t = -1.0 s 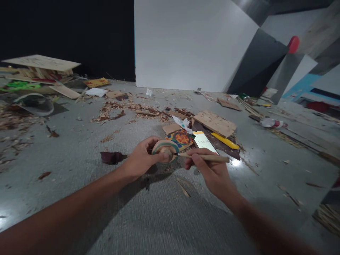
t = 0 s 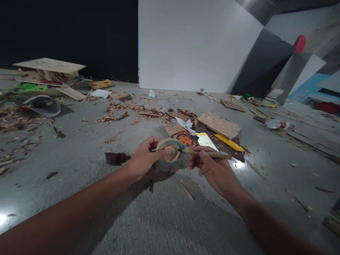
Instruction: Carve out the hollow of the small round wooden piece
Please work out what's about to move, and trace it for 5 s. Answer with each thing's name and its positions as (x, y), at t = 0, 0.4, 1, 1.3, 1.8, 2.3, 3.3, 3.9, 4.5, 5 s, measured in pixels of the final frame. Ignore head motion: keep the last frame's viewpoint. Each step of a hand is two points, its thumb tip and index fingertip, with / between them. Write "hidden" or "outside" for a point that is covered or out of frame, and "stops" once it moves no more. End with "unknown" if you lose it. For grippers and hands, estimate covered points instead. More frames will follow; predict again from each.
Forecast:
wooden-handled carving tool: (207, 154) (205, 160) (208, 158) (206, 156) (212, 156) (206, 162) (205, 161) (202, 159) (202, 160) (204, 157)
left hand: (174, 150)/(165, 147) (172, 148)/(163, 141) (176, 150)/(172, 145) (177, 154)/(173, 146) (174, 153)/(165, 144) (174, 149)/(164, 147) (172, 148)/(166, 141) (174, 152)/(173, 144) (172, 148)/(169, 144) (174, 150)/(170, 148)
right hand: (200, 151)/(193, 151) (197, 158)/(191, 156) (198, 155)/(192, 154) (198, 152)/(192, 153) (206, 150)/(197, 151) (195, 159)/(188, 156) (195, 158)/(188, 156) (194, 156)/(186, 156) (194, 158)/(186, 156) (197, 155)/(190, 155)

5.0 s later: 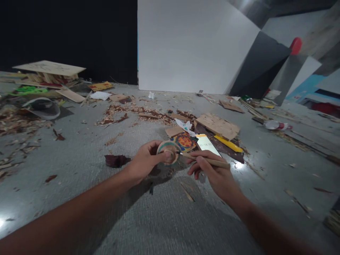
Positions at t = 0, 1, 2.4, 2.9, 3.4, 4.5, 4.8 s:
left hand: (174, 153)/(170, 150) (173, 154)/(171, 145) (173, 155)/(169, 146) (172, 148)/(164, 148) (174, 153)/(166, 149) (175, 157)/(176, 153) (177, 160)/(179, 156)
right hand: (196, 157)/(190, 157) (195, 154)/(188, 156) (196, 153)/(189, 152) (194, 155)/(188, 156) (196, 156)/(189, 155) (191, 162)/(187, 160) (191, 163)/(187, 161)

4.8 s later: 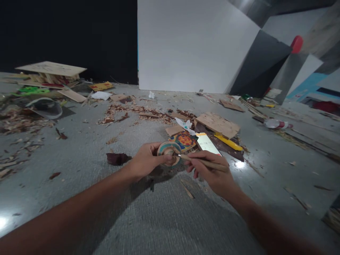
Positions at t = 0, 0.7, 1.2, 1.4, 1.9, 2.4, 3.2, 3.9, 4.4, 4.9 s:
wooden-handled carving tool: (202, 162) (204, 163) (202, 163) (199, 164) (198, 165) (198, 163) (192, 165) (193, 168) (189, 172) (187, 174)
left hand: (177, 157)/(178, 153) (177, 161)/(178, 157) (177, 159)/(178, 151) (176, 157)/(177, 149) (175, 155)/(175, 150) (175, 152)/(174, 147) (174, 152)/(175, 145) (174, 152)/(175, 144) (174, 156)/(178, 148) (173, 155)/(178, 149)
right hand: (190, 160)/(186, 158) (195, 162)/(188, 158) (194, 162)/(186, 158) (192, 162)/(185, 157) (191, 164)/(184, 157) (191, 160)/(185, 157) (186, 165)/(179, 158) (188, 170)/(178, 161) (189, 175)/(176, 168) (187, 175)/(175, 169)

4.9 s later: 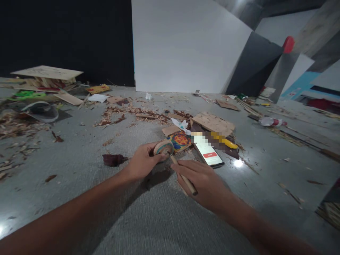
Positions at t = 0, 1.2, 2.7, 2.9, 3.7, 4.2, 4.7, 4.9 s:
small round wooden piece with teal ring: (164, 149) (162, 146) (166, 154) (167, 158) (164, 151) stops
wooden-handled carving tool: (182, 173) (189, 162) (189, 164) (189, 164) (186, 168) (188, 167) (195, 160) (194, 165)
left hand: (168, 155)/(173, 148) (166, 146)/(167, 147) (155, 138)/(172, 140) (155, 137)/(172, 139) (151, 136)/(168, 136) (154, 138)/(170, 139) (152, 138)/(169, 139) (155, 139)/(169, 140)
right hand: (182, 174)/(171, 169) (182, 156)/(176, 157) (186, 164)/(181, 160) (185, 163)/(181, 162) (181, 168)/(174, 166) (180, 167)/(177, 168) (188, 160)/(183, 159) (187, 164)/(181, 162)

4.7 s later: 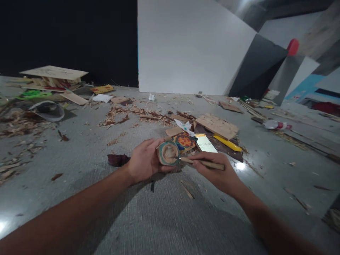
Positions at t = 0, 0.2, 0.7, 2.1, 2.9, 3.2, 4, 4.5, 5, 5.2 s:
small round wooden piece with teal ring: (168, 153) (169, 154) (169, 156) (172, 149) (163, 158) (159, 159) (159, 157) (158, 158) (159, 160) (159, 160)
wooden-handled carving tool: (200, 162) (199, 167) (201, 165) (190, 135) (195, 160) (188, 167) (186, 172) (185, 173) (193, 168) (185, 176)
left hand: (157, 138)/(174, 141) (160, 140)/(173, 141) (162, 140)/(176, 143) (167, 138)/(177, 137) (158, 148)/(164, 143) (154, 150)/(159, 143) (154, 150)/(159, 143) (155, 151)/(160, 144) (156, 152)/(161, 146) (157, 153)/(162, 146)
right hand: (193, 162)/(187, 161) (192, 166)/(186, 164) (195, 166)/(188, 163) (180, 140)/(182, 152) (185, 155)/(177, 154) (179, 163)/(174, 163) (174, 170)/(169, 170) (171, 172)/(165, 172) (180, 165)/(177, 169) (172, 176)/(166, 172)

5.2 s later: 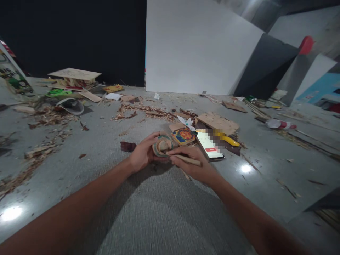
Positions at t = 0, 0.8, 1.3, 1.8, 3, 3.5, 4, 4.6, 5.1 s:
small round wooden piece with teal ring: (162, 146) (166, 151) (167, 153) (165, 152) (161, 145) stops
wooden-handled carving tool: (183, 158) (185, 157) (187, 152) (189, 150) (187, 155) (181, 158) (187, 152) (186, 152) (184, 153)
left hand: (161, 139)/(165, 135) (165, 143)/(169, 139) (164, 148)/(170, 141) (161, 145)/(168, 140) (154, 139)/(162, 133) (158, 140)/(163, 133) (155, 138)/(160, 131) (159, 139)/(164, 134) (158, 140)/(162, 132)
right hand: (172, 158)/(167, 155) (176, 156)/(171, 154) (177, 152)/(175, 152) (181, 149)/(180, 151) (181, 152)/(181, 156) (173, 156)/(170, 157) (179, 151)/(176, 151) (182, 151)/(173, 147) (179, 153)/(172, 149)

